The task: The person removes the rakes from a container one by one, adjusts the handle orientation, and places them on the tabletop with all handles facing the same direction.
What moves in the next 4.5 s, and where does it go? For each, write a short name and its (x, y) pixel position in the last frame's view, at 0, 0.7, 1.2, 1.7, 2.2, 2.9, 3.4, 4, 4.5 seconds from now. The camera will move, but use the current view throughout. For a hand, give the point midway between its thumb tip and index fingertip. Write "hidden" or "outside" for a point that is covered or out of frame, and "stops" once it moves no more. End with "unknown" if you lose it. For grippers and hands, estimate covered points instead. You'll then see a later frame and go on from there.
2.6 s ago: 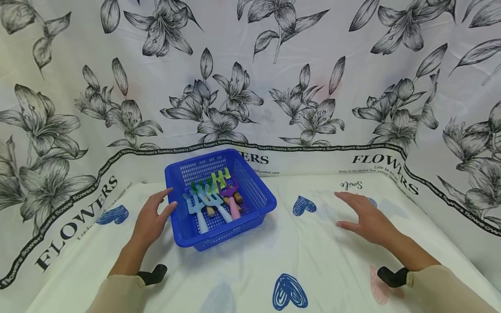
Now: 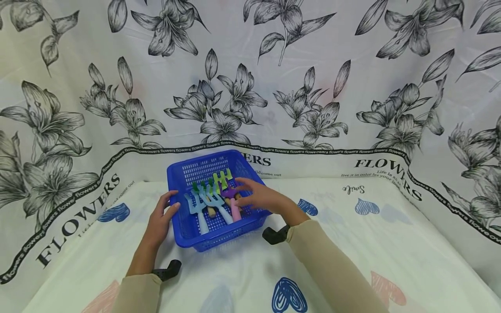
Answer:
purple rake with pink handle: (233, 202) (233, 202) (233, 200) (234, 196) (238, 189) (245, 178) (246, 169) (269, 175) (279, 185)
right hand: (228, 191) (217, 212) (217, 209) (221, 201) (227, 193) (236, 179) (242, 176) (262, 178) (272, 185)

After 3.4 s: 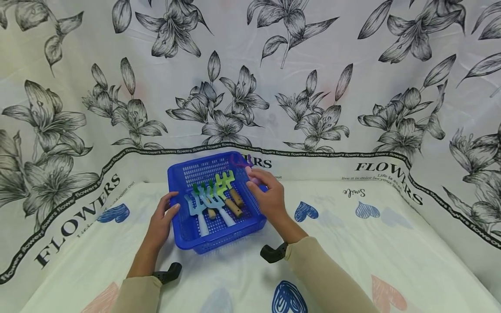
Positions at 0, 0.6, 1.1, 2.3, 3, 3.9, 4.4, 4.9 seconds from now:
purple rake with pink handle: (248, 170) (271, 177) (280, 187) (282, 195) stops
right hand: (243, 178) (264, 180) (273, 187) (278, 210) (278, 213) (280, 198) (266, 186) (243, 183)

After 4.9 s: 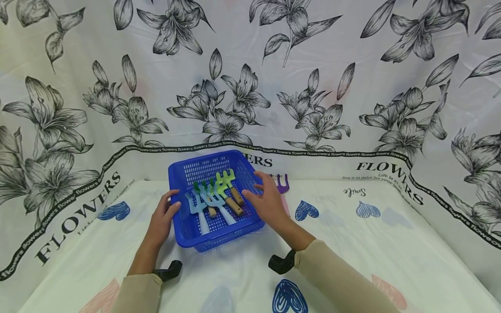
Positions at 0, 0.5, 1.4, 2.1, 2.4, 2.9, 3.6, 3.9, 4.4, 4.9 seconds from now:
right hand: (244, 181) (232, 186) (220, 206) unknown

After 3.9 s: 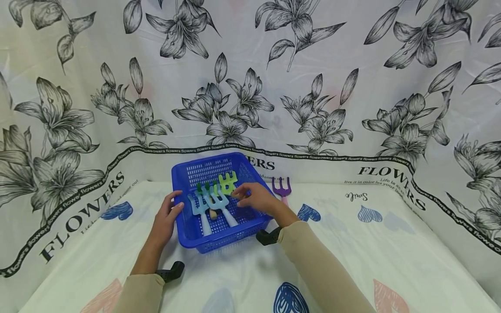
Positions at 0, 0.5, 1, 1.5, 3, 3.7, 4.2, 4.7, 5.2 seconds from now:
light green rake with wooden handle: (232, 196) (233, 195) (233, 196) (233, 194) (238, 172) (263, 168) (287, 173) (301, 189) (308, 194)
right hand: (230, 200) (234, 196) (234, 195) (234, 193) (252, 175) (279, 174) (298, 180) (309, 195) (313, 204)

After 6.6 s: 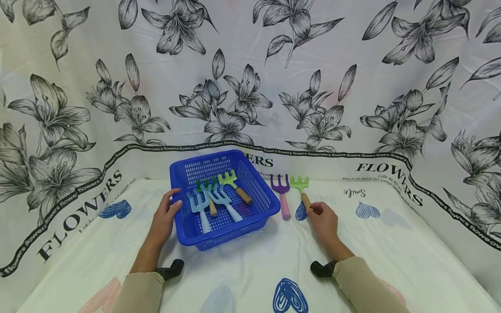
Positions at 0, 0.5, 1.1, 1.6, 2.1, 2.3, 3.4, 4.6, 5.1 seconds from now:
right hand: (305, 209) (305, 207) (287, 192) (269, 184) (256, 181) (250, 178) (227, 199) (222, 216) (222, 208)

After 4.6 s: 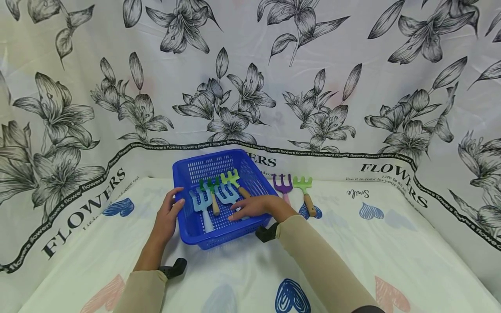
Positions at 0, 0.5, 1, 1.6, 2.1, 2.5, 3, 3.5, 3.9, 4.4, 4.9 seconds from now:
light blue rake with pale handle: (235, 203) (235, 198) (235, 195) (239, 193) (247, 189) (261, 181) (279, 169) (302, 171) (317, 185) (330, 194) (334, 195)
right hand: (224, 216) (225, 208) (231, 198) (241, 185) (254, 180) (270, 176) (293, 167) (311, 172) (326, 187) (335, 196) (341, 201)

